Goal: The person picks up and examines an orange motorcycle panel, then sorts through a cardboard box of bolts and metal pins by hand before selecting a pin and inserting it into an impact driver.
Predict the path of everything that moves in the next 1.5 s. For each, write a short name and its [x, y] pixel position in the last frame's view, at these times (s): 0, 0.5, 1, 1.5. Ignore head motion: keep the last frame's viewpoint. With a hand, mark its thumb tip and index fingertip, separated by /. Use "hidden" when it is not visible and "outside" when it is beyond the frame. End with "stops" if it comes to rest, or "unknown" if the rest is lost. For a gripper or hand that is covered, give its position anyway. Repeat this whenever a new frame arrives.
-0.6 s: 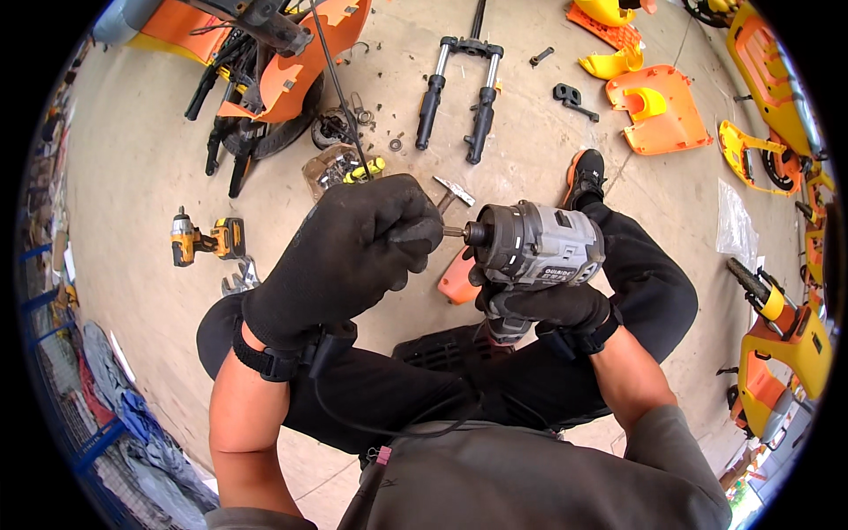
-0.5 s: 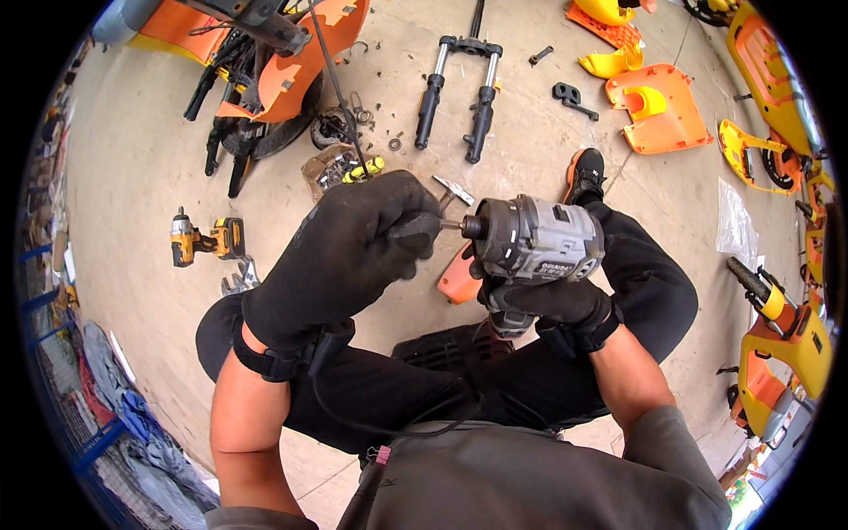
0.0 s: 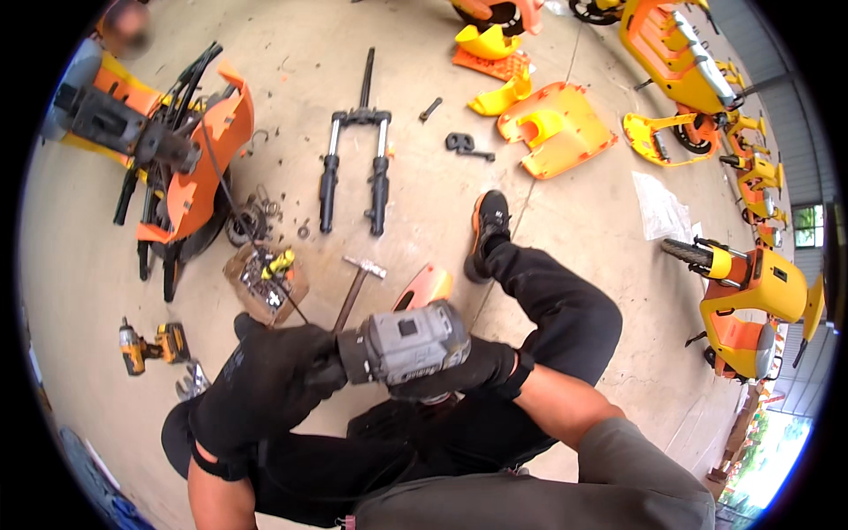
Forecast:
grey impact driver: [408, 344] [421, 325] [434, 304] hidden
metal pin (driver bit): [330, 331] [329, 337] [365, 340] hidden
left hand: [338, 380]/[339, 352] [353, 358]/[349, 322] [387, 353]/[376, 318] [381, 339]/[365, 316]
right hand: [409, 398]/[377, 362] [412, 382]/[383, 345] [411, 335]/[395, 306] [358, 356]/[337, 329]

